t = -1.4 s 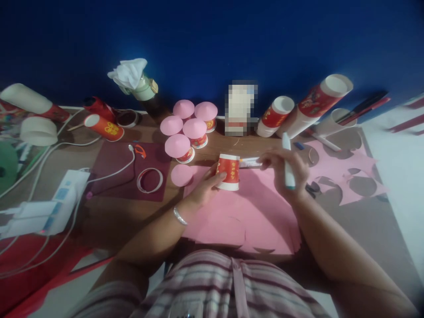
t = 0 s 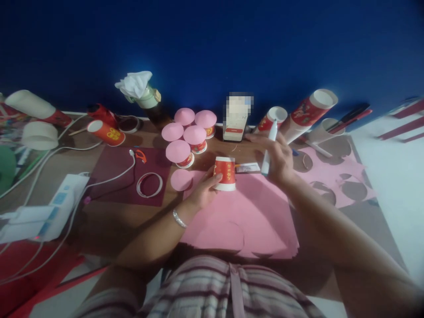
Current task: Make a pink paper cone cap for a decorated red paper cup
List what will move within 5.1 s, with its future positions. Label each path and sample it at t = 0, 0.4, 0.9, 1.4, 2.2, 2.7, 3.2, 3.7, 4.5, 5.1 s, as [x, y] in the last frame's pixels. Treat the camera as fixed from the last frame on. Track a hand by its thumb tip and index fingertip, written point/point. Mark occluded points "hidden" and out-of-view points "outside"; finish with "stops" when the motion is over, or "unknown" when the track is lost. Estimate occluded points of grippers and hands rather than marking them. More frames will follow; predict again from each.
white marker with teal end: [270, 148] [266, 197] [261, 209] [257, 217] [258, 217] [258, 218] [258, 217] [256, 217] [257, 214] [258, 214]
right hand: [253, 151]/[248, 141] [254, 192]/[238, 184] [243, 204]/[240, 203] [240, 204]/[239, 204] [240, 204]/[238, 204] [240, 204]/[239, 204] [240, 203]/[239, 204] [238, 203]/[237, 205] [241, 199]/[240, 201] [241, 199]/[239, 202]

